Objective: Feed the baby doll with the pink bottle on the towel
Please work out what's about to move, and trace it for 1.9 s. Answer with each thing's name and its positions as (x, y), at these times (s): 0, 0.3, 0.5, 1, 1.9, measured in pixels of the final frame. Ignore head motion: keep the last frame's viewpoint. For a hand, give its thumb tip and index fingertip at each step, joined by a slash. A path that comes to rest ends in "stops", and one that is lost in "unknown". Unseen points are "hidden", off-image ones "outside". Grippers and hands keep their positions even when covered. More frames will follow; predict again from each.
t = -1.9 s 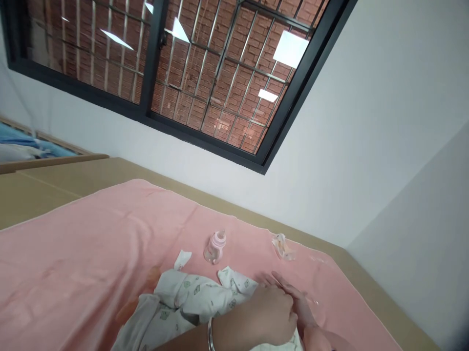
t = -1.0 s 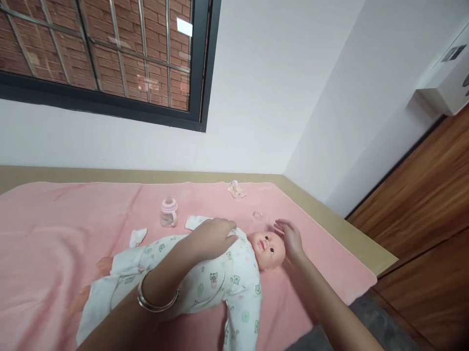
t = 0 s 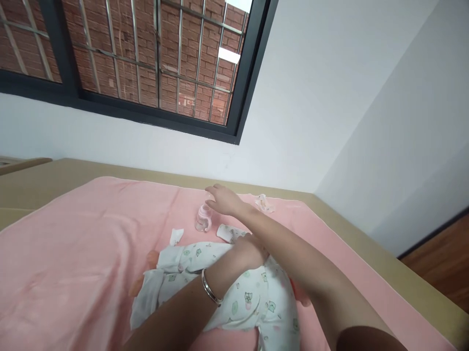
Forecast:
pink baby bottle: (204, 217) (203, 219) (204, 220) (267, 219) (276, 225)
right hand: (208, 201)/(206, 189) (207, 211)/(202, 204) (208, 222)/(204, 213) (272, 216)/(272, 214) (281, 216)/(279, 210)

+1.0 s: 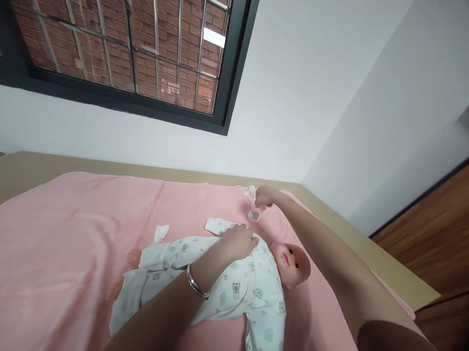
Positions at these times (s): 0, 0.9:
pink baby bottle: (256, 209) (264, 215)

